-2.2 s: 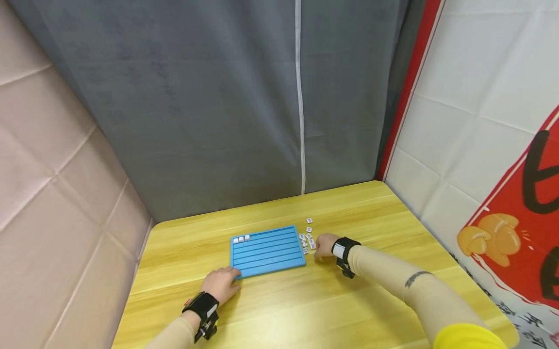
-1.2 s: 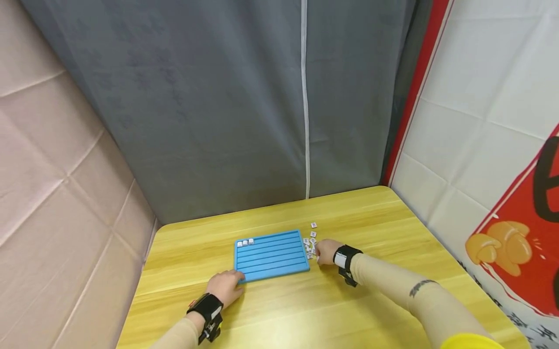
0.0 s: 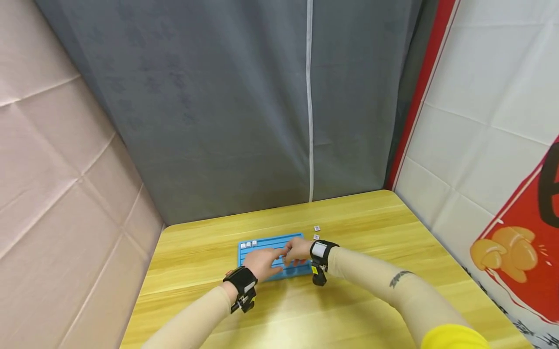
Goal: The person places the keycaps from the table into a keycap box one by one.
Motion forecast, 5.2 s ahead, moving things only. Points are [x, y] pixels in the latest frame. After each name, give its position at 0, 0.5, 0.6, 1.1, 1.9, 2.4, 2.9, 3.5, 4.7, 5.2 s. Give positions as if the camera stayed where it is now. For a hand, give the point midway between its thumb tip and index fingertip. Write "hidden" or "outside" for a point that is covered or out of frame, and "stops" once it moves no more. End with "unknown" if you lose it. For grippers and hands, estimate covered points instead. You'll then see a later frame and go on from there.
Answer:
small white keycap: [285, 257] [282, 261] [282, 261] [280, 261] [278, 268] [280, 268] [267, 255] [261, 241] stops
left hand: [284, 263] [286, 264] [286, 265] [282, 265] [280, 275] [282, 274] [268, 259] [260, 244] stops
right hand: [284, 265] [281, 268] [281, 268] [281, 266] [279, 275] [281, 274] [292, 266] [303, 265] [310, 267] [310, 268]

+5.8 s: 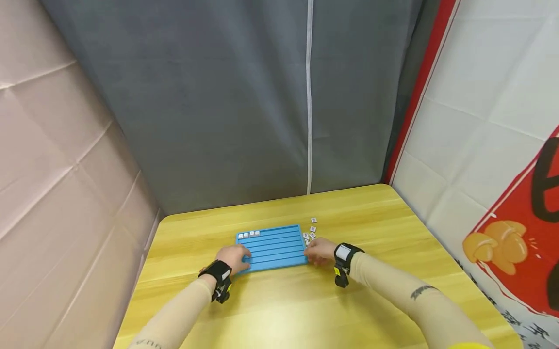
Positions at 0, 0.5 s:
left hand: [249, 263] [244, 275]

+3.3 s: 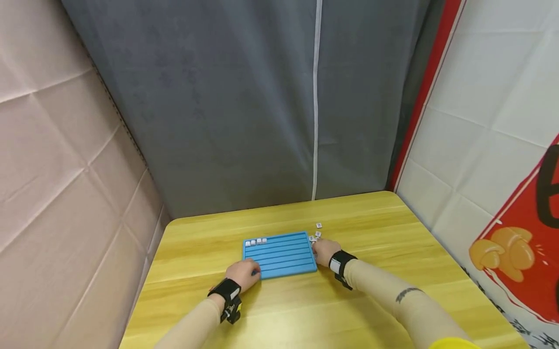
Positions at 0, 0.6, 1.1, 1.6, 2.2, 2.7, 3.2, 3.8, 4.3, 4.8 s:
small white keycap: [314, 246] [301, 249] [284, 249] [280, 252] [277, 252] [278, 256] [281, 255] [273, 245] [273, 240] [273, 240]
left hand: [259, 276] [269, 265] [279, 255] [283, 256] [282, 256] [285, 258] [285, 256] [273, 247] [272, 243] [271, 242]
right hand: [318, 259] [300, 253] [281, 253] [279, 255] [278, 256] [279, 256] [282, 253] [309, 266] [317, 272] [316, 272]

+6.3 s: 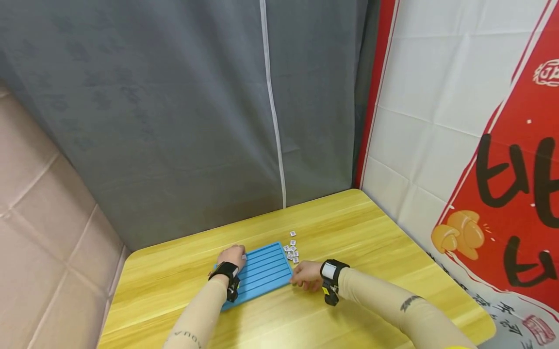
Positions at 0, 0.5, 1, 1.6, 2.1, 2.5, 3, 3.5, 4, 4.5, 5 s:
small white keycap: hidden hidden hidden hidden hidden hidden [286, 265] [269, 277] [263, 276] [261, 278] [253, 269]
left hand: [244, 258] [233, 267] [225, 304] [227, 304] [227, 302] [234, 302] [241, 300] [248, 289] [262, 281] [262, 284] [253, 273]
right hand: [292, 287] [295, 275] [300, 259] [295, 261] [295, 263] [299, 262] [289, 268] [270, 280] [262, 282] [260, 281] [279, 277]

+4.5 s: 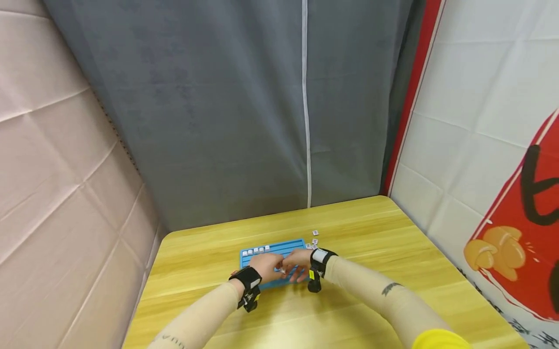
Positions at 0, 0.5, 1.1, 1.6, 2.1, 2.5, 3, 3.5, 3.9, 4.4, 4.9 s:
small white keycap: [282, 269] [275, 261] [274, 249] stops
left hand: [283, 275] [274, 264] [272, 251] [272, 248] [271, 250] [272, 251] [269, 252] [265, 277] [261, 278] [272, 264] [271, 264]
right hand: [281, 273] [299, 271] [304, 272] [304, 272] [305, 272] stops

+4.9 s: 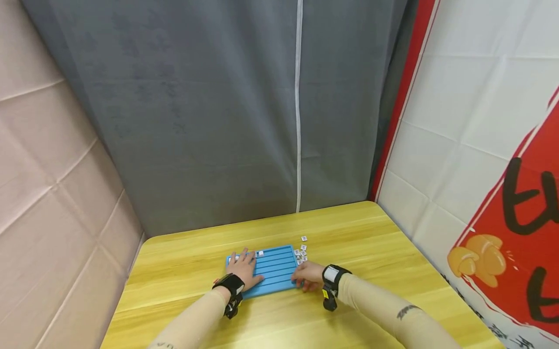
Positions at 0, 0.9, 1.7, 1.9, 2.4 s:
left hand: [259, 270] [261, 269] [246, 301] stops
right hand: [292, 283] [292, 283] [292, 280] [301, 266] [302, 255]

